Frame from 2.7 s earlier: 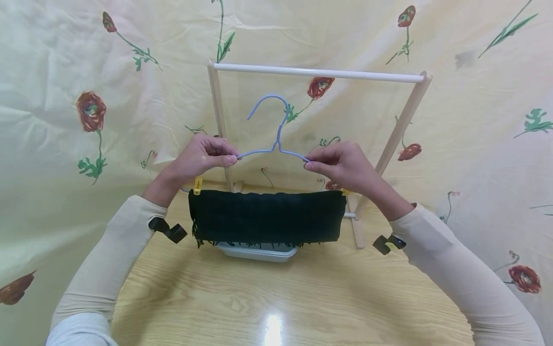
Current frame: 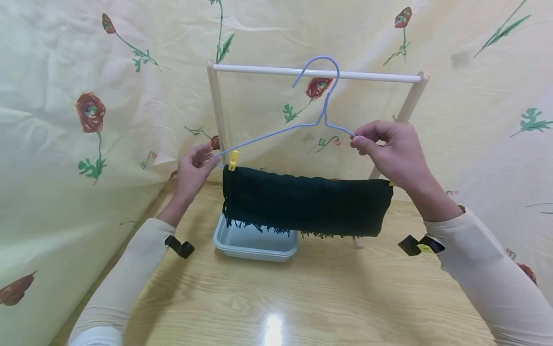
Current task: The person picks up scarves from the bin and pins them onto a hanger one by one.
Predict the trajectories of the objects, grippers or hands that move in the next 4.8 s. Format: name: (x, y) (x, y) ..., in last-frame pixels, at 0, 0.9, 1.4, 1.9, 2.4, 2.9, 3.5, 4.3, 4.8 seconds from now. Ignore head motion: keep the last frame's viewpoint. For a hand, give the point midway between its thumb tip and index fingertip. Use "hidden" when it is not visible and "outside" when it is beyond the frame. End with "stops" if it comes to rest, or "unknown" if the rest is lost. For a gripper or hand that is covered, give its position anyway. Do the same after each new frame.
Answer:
blue wire hanger with a dark scarf pinned on by yellow clips: (309, 189) (329, 181) (342, 179) (356, 175) (356, 163) (348, 158) (342, 159) (338, 169) (336, 173)
left hand: (224, 151) (233, 155) stops
right hand: (362, 138) (386, 130) (400, 128) (413, 121) (413, 111) (400, 110) (389, 113) (381, 126) (376, 134)

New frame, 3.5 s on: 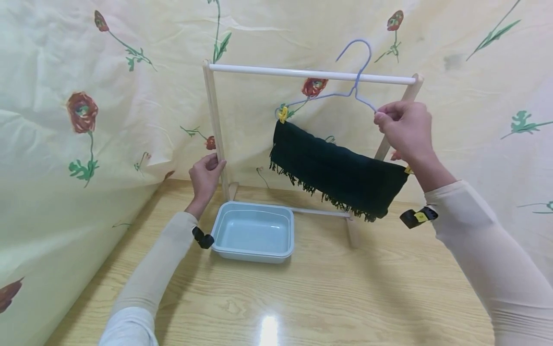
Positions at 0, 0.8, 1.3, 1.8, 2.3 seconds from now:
blue wire hanger with a dark scarf pinned on by yellow clips: (339, 160) (335, 169) (333, 174) stops
right hand: (386, 114) (377, 128) (372, 135) (368, 137) (367, 139)

